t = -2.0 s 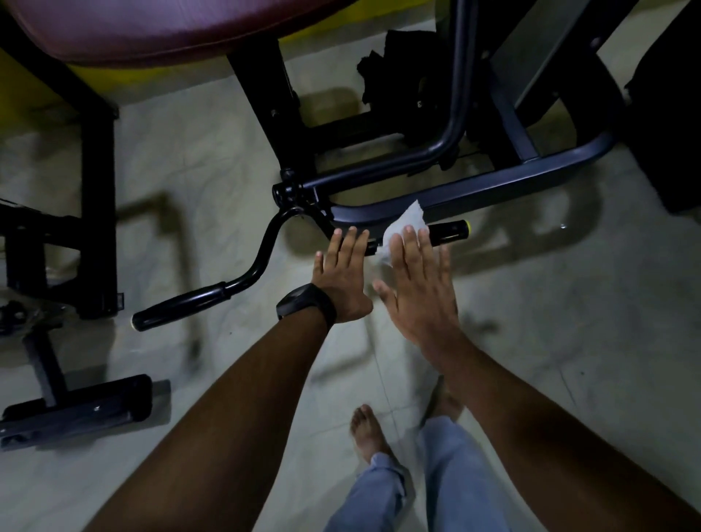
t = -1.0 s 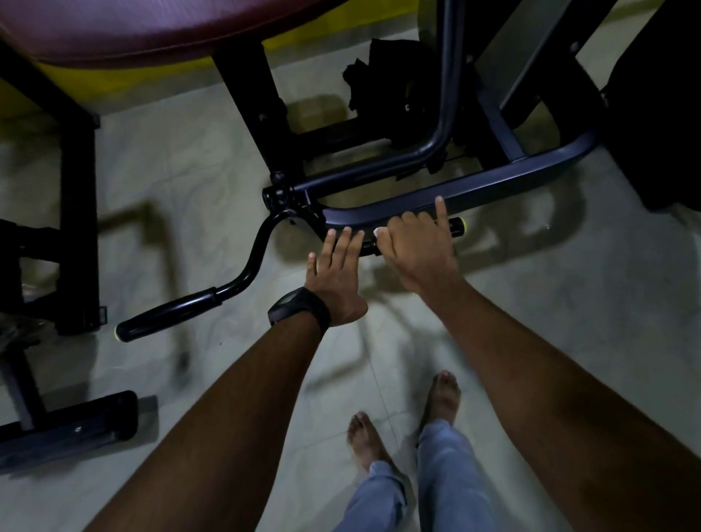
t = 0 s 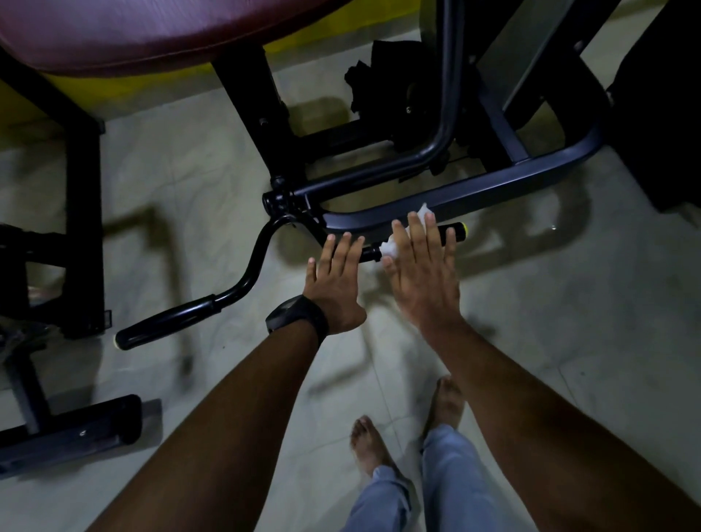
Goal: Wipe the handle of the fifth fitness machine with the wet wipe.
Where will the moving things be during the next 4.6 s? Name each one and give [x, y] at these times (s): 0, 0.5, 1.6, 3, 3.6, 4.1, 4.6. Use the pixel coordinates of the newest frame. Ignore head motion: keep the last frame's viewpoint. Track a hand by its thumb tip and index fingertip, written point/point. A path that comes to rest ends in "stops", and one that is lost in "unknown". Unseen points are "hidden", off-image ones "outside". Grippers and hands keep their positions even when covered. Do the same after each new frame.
white wet wipe: [407, 231] [395, 238] [421, 230] [417, 229] [435, 233] [431, 230] [427, 227]
left hand: [359, 310]/[355, 235] [359, 311]/[355, 235] [362, 310]/[355, 235] [374, 309]/[355, 234] stops
right hand: [391, 254]/[405, 220] [390, 230]/[411, 240] [402, 258]/[424, 221] [421, 234]/[428, 228] [417, 252]/[448, 220] [414, 219]/[426, 242] [415, 244]/[427, 225]

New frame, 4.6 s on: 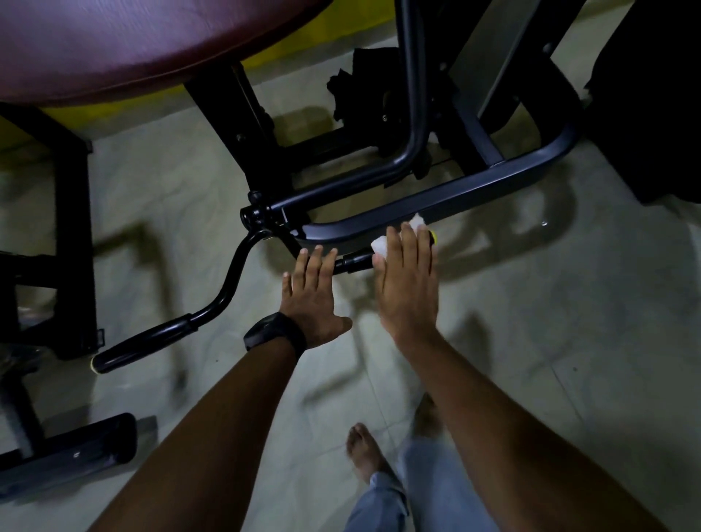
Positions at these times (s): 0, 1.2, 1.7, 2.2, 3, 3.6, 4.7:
white wet wipe: [396, 236] [366, 259] [366, 261] [357, 265] [415, 240] [419, 235] [378, 234]
left hand: [349, 319]/[329, 246] [337, 320]/[332, 246] [336, 317]/[334, 253] [324, 321]/[331, 248] [328, 324]/[331, 248] stops
right hand: [385, 253]/[398, 234] [404, 245]/[398, 253] [375, 230]/[387, 261] [392, 233]/[382, 241] [392, 219]/[418, 245] [393, 215]/[422, 239] [351, 255]/[373, 237]

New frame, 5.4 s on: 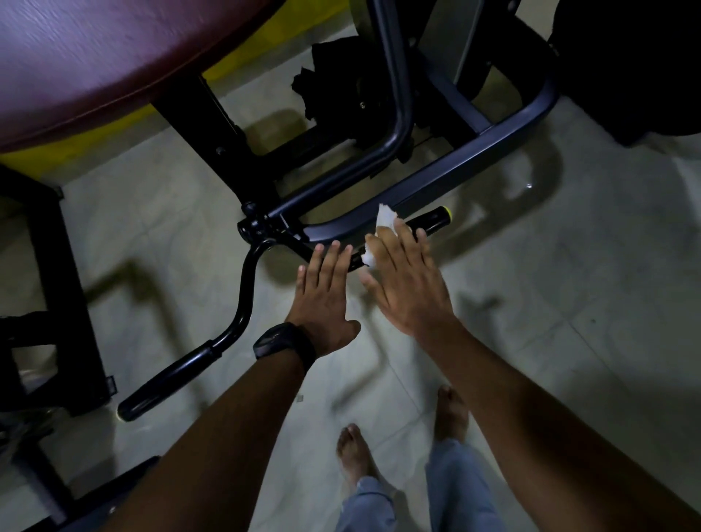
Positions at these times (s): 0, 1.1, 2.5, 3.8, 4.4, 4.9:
white wet wipe: [382, 225] [396, 226] [277, 269] [158, 383] [170, 365] [146, 397]
left hand: [356, 322]/[343, 245] [356, 323]/[344, 245] [271, 303]/[277, 293] [148, 446]/[113, 396] [146, 463]/[118, 395] [147, 461]/[117, 397]
right hand: [364, 267]/[379, 236] [393, 225]/[409, 224] [285, 295]/[283, 268] [135, 423]/[142, 377] [128, 431]/[146, 384] [139, 429]/[148, 379]

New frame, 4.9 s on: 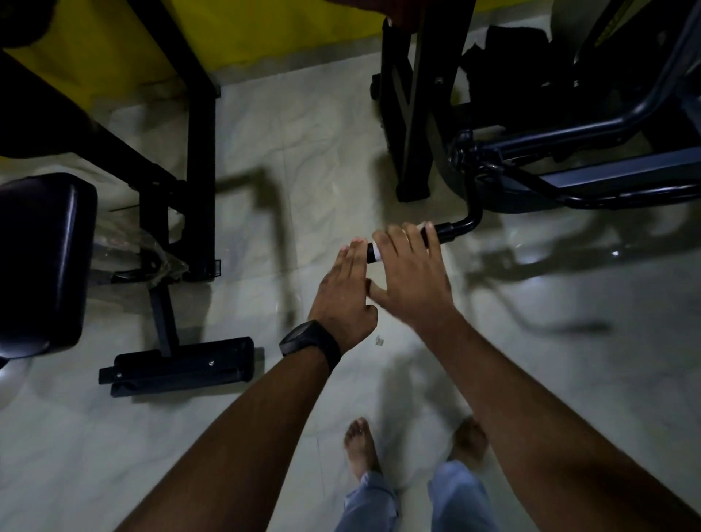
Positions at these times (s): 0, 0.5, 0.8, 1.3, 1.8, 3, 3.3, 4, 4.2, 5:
white wet wipe: [380, 250] [403, 239] [401, 238] [393, 242] [400, 237] [410, 238] [411, 232] [405, 235] [406, 236] [434, 239]
left hand: [363, 303]/[359, 240] [363, 302]/[359, 238] [362, 306]/[359, 240] [367, 306]/[360, 237] [372, 304]/[360, 238] [372, 303]/[360, 236] [373, 303]/[362, 234] [377, 303]/[366, 235] [378, 302]/[365, 235] [373, 300]/[366, 235]
right hand: [368, 274]/[383, 236] [386, 279]/[393, 235] [380, 275]/[390, 235] [383, 276]/[398, 238] [391, 262]/[406, 231] [390, 277]/[418, 233] [391, 255]/[422, 220] [393, 245]/[413, 238] [399, 248]/[414, 227] [390, 227]/[427, 229]

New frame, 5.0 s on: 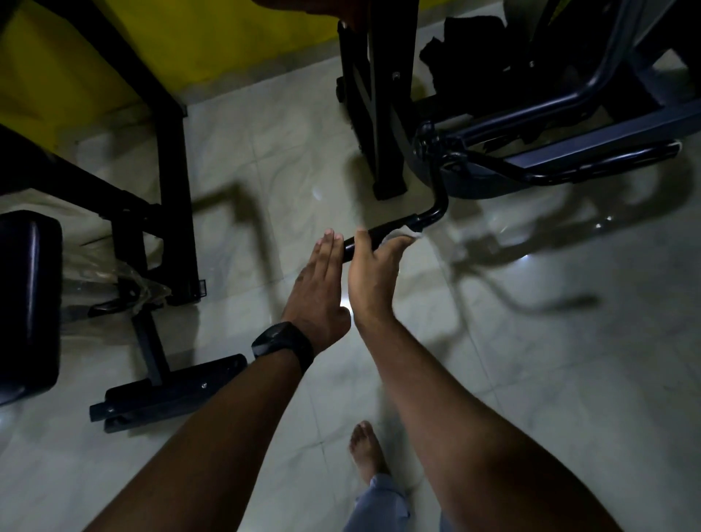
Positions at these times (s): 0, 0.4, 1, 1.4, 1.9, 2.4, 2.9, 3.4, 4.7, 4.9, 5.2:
white wet wipe: [401, 234] [408, 225] [395, 235] [395, 237] [397, 222] [375, 233] [355, 243] [371, 233] [376, 226] [390, 229] [377, 234]
left hand: [350, 302]/[334, 238] [345, 301]/[333, 236] [364, 295]/[338, 238] [363, 298]/[337, 237] [338, 307]/[335, 236] [333, 308]/[334, 236] [335, 308]/[334, 236] [339, 306]/[333, 236] stops
right hand: [354, 226]/[395, 224] [382, 229]/[419, 230] [349, 226]/[397, 233] [362, 225]/[385, 233] [388, 239]/[383, 225] [367, 247]/[362, 223] [342, 268]/[356, 235] [356, 272]/[373, 233] [354, 256]/[381, 231] [359, 264]/[383, 225] [349, 279]/[367, 234]

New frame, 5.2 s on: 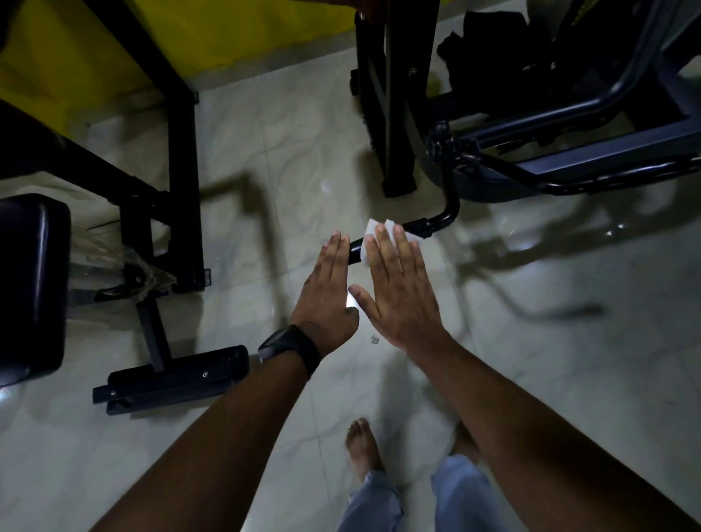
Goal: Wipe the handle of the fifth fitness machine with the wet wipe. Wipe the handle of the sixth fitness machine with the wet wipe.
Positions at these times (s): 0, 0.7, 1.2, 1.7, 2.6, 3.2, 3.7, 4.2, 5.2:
white wet wipe: [386, 236] [386, 235] [386, 234] [384, 232] [394, 250] [416, 242] [380, 219] [339, 178] hidden
left hand: [345, 305]/[341, 238] [338, 307]/[341, 236] [343, 309]/[339, 237] [344, 310]/[340, 237] [359, 297]/[341, 236] [336, 304]/[342, 235] [352, 231]/[366, 230] [320, 166]/[352, 188] unknown
right hand: [355, 280]/[376, 235] [350, 232]/[371, 238] [373, 248]/[394, 225] [389, 251]/[378, 229] [386, 246]/[374, 244] [399, 228]/[404, 234] [393, 249]/[388, 219] [350, 142]/[368, 133] unknown

